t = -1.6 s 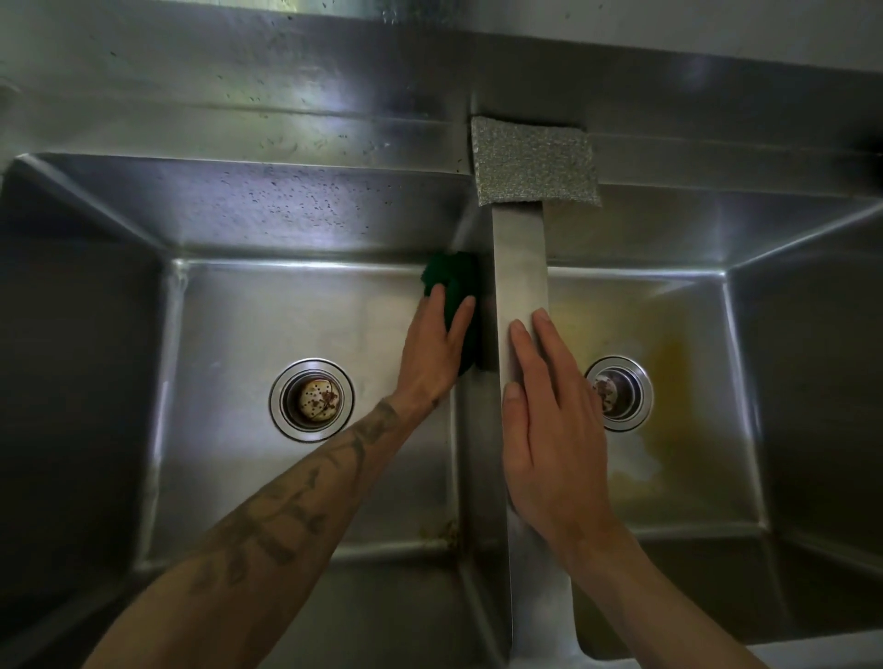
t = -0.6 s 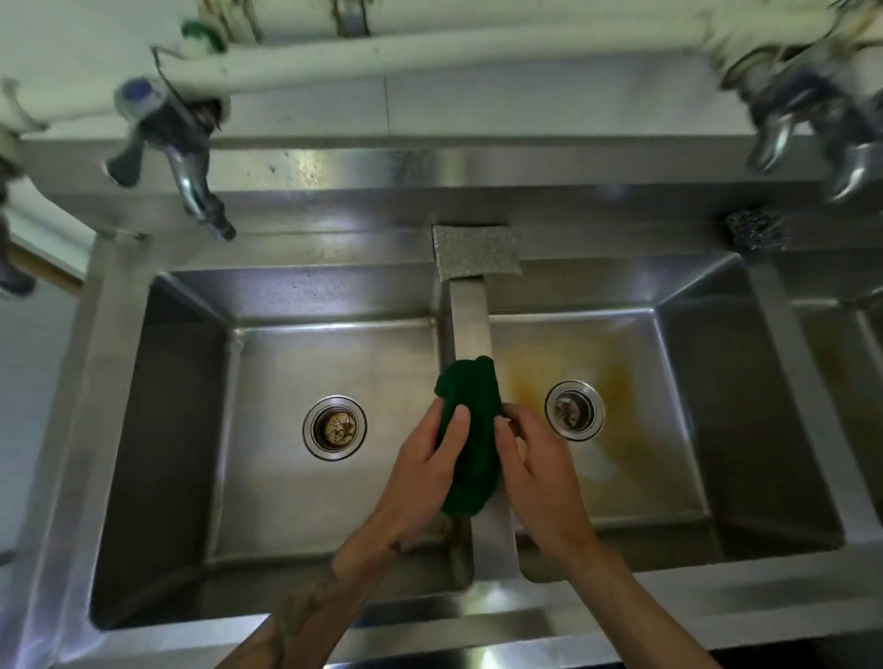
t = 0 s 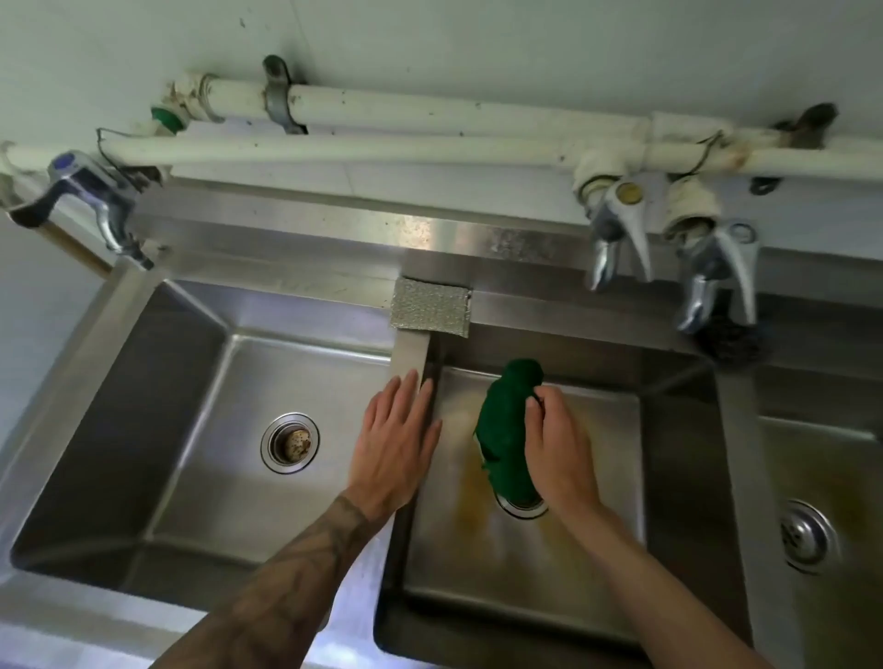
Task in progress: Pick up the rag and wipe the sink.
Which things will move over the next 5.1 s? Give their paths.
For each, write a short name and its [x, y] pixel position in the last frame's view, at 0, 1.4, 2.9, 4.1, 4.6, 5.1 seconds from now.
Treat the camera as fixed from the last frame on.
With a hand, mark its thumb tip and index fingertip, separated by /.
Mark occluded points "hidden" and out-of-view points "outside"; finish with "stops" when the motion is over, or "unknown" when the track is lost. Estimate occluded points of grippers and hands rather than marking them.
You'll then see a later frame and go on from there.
dark green rag: [509, 432] [518, 410] [478, 417] [453, 526] [470, 537] [492, 563]
left hand: [438, 419]/[425, 384] [430, 422]/[425, 378] [429, 421]/[422, 377] [417, 458]/[403, 411] stops
right hand: [533, 400]/[524, 401] [505, 417]/[520, 393] [467, 415]/[477, 386] [453, 530]/[442, 485] [470, 543]/[452, 501] [494, 580]/[470, 543]

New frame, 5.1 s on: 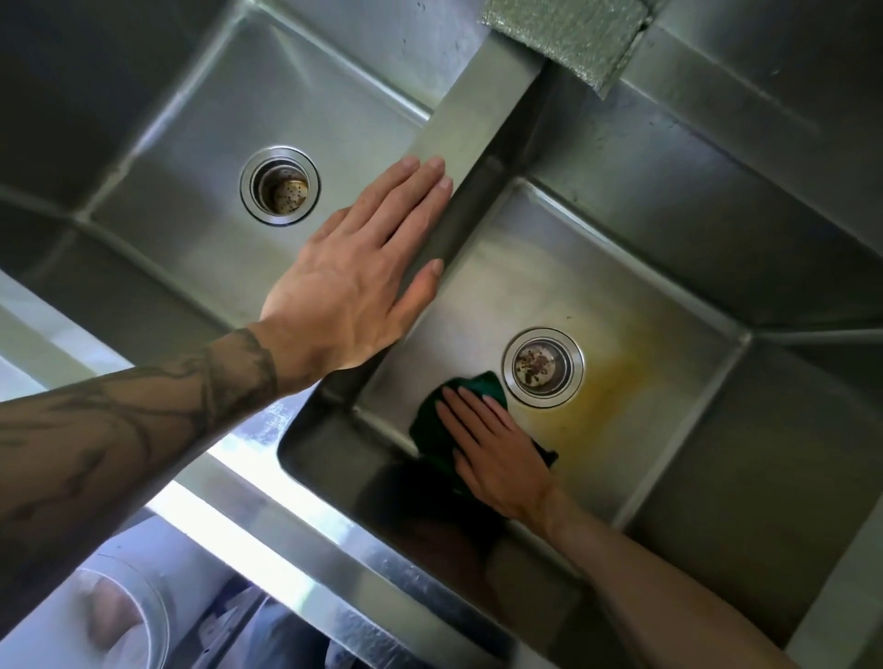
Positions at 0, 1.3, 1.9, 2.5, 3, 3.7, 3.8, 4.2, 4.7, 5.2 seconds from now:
dark green rag: [464, 429] [474, 444] [547, 463] [589, 472] [584, 487] [629, 396] [618, 397] [627, 378] [619, 334] [602, 318]
right hand: [457, 446]/[448, 398] [466, 464]/[457, 417] [542, 470]/[557, 426] [592, 461]/[633, 439] [577, 483]/[618, 456] [634, 390]/[681, 380] [608, 387]/[659, 379] [618, 364]/[668, 357] [620, 327]/[661, 310] [600, 309]/[642, 289]

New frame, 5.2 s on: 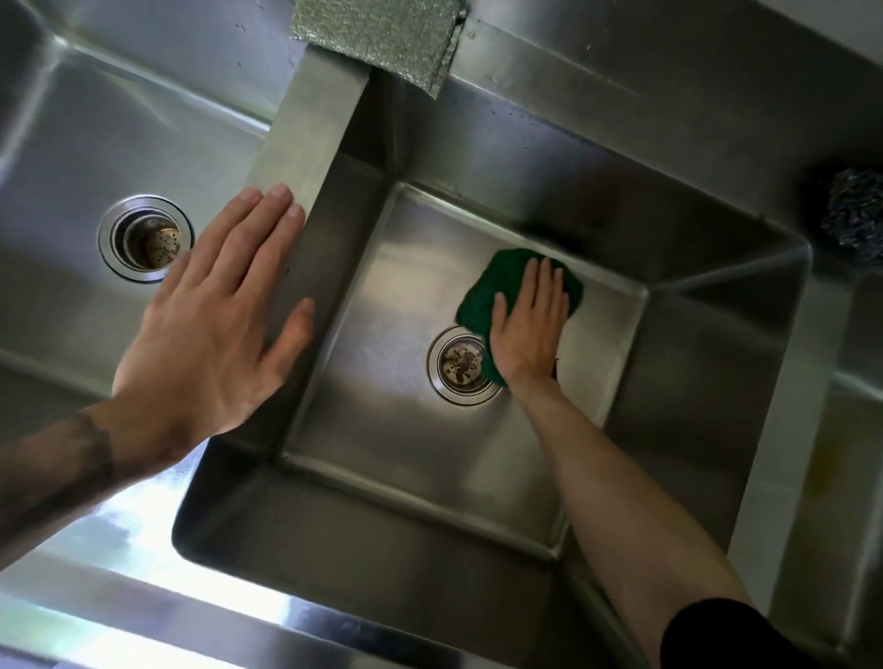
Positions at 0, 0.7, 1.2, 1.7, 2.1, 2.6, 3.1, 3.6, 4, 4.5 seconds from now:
dark green rag: [512, 303] [490, 303] [511, 298] [533, 448] [531, 469] [557, 348] [490, 290] [376, 226] [375, 200] [361, 219]
left hand: [306, 294]/[284, 203] [303, 297]/[283, 205] [304, 298]/[284, 206] [302, 299]/[278, 206] [300, 300]/[279, 205] [302, 294]/[278, 201] [298, 292]/[277, 198] [299, 300]/[285, 209] [297, 299]/[285, 210] [283, 287]/[282, 211]
right hand: [508, 295]/[542, 267] [487, 294]/[501, 258] [502, 292]/[513, 256] [530, 439]/[554, 409] [526, 469]/[551, 435] [555, 340]/[588, 322] [485, 286]/[517, 261] [380, 216]/[407, 189] [375, 179]/[399, 165] [366, 208]/[389, 185]

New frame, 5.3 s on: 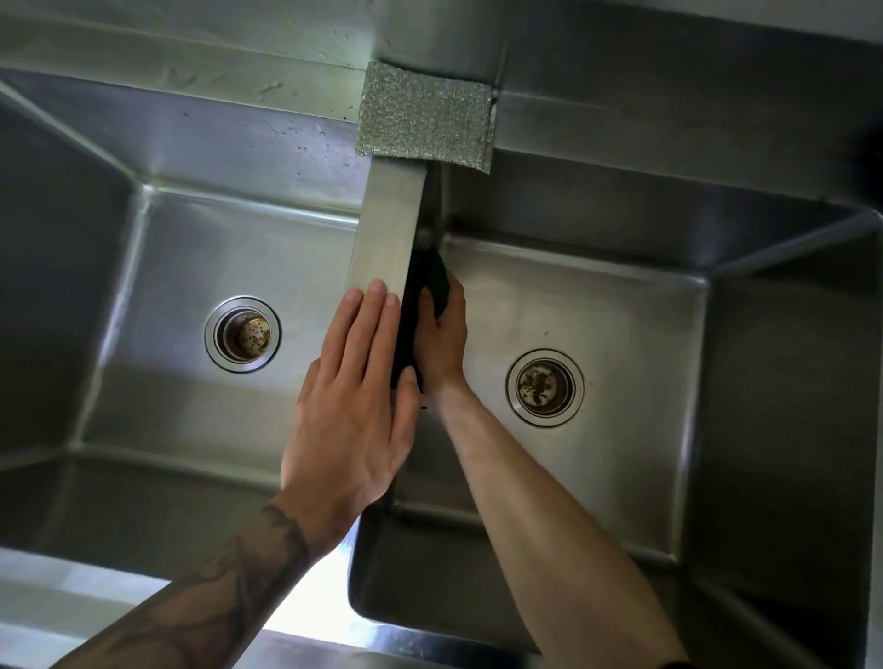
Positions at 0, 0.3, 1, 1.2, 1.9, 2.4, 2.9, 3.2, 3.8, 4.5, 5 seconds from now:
dark green rag: [424, 302] [429, 267] [409, 362] [409, 378] [401, 411] [398, 447] [403, 432] [399, 496] [441, 539] [494, 582] [532, 589]
left hand: [404, 366]/[382, 298] [400, 366]/[384, 300] [385, 365]/[380, 303] [383, 363]/[382, 302] [382, 364]/[379, 305] [382, 362]/[382, 302] [380, 364]/[379, 302] [382, 362]/[380, 301] [380, 527]/[347, 462] [392, 576]/[340, 521] [399, 573]/[337, 521]
right hand: [427, 294]/[438, 269] [430, 252]/[443, 233] [403, 349]/[413, 316] [415, 359]/[418, 337] [402, 382]/[411, 349] [396, 414]/[407, 376] [402, 417]/[414, 379] [392, 471]/[400, 426] [419, 531]/[404, 498] [489, 583]/[462, 573] [523, 593]/[493, 578]

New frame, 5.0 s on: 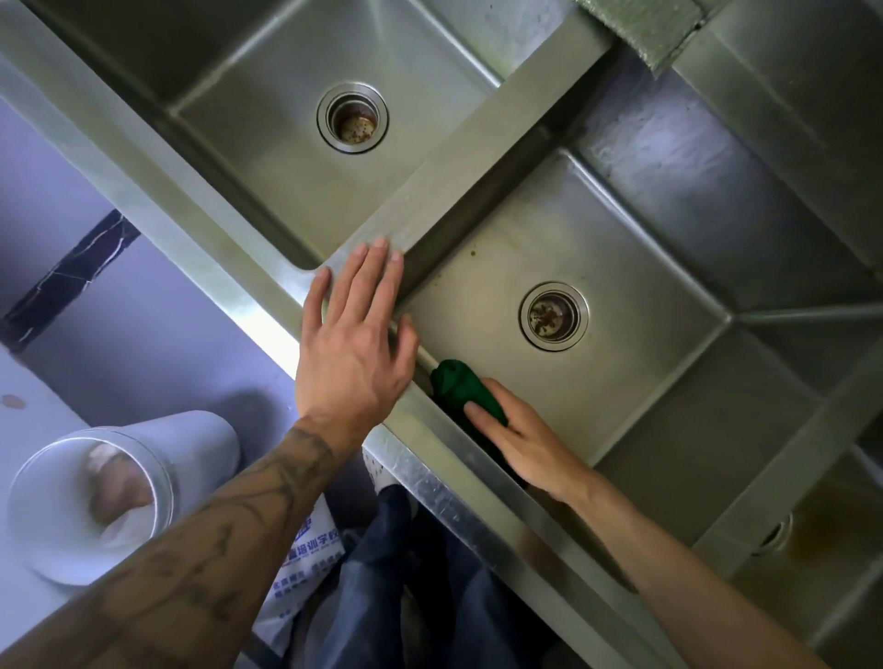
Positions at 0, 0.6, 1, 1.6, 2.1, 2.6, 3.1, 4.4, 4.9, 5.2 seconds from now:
dark green rag: [470, 407] [465, 407] [485, 424] [513, 451] [544, 480] [538, 479] [513, 452] [729, 392] [723, 359] [737, 379]
left hand: [401, 315]/[386, 246] [428, 342]/[399, 276] [437, 368]/[416, 321] [441, 366]/[419, 333] [442, 366]/[419, 335] [439, 368]/[420, 336] [439, 368]/[420, 336] [666, 364]/[698, 343] [716, 358]/[711, 341] [733, 342]/[747, 373]
right hand: [463, 405]/[447, 385] [458, 400]/[448, 383] [479, 416]/[463, 398] [507, 450]/[492, 432] [533, 471]/[516, 448] [536, 475]/[522, 456] [514, 449]/[500, 433] [742, 422]/[779, 381] [810, 429]/[859, 403] [826, 416]/[866, 389]

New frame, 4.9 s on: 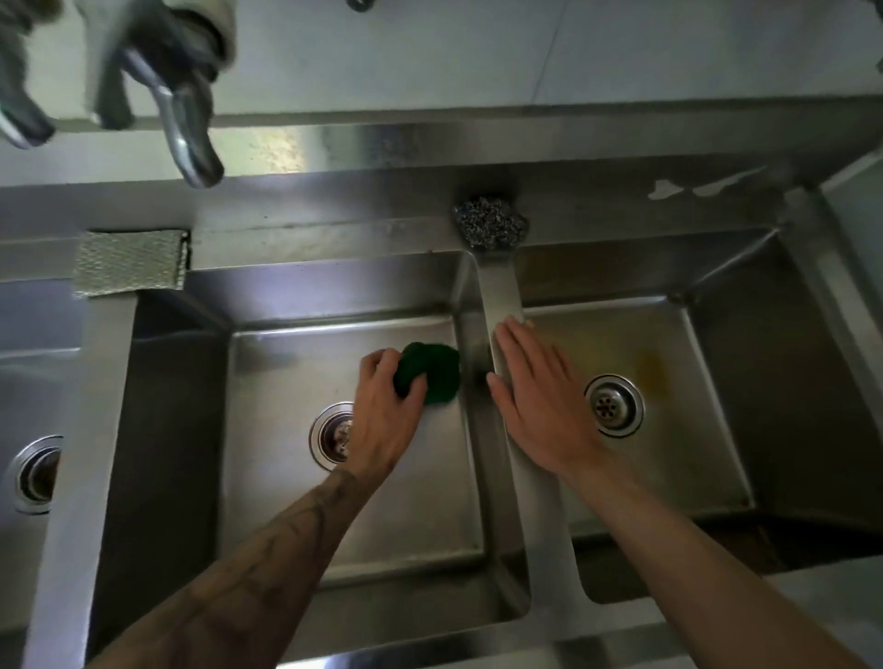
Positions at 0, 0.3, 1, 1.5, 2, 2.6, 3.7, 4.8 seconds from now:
dark green rag: [426, 374] [462, 365] [457, 327] [456, 323] [462, 336] [472, 376] [472, 422] [472, 506]
left hand: [420, 379]/[409, 370] [430, 350]/[466, 353] [460, 312]/[455, 310] [453, 298]/[448, 306] [462, 311]/[466, 314] [472, 360]/[472, 358] [472, 399]/[472, 404] [482, 508]/[475, 493]
right hand: [494, 373]/[503, 326] [496, 354]/[503, 311] [494, 339]/[500, 297] stops

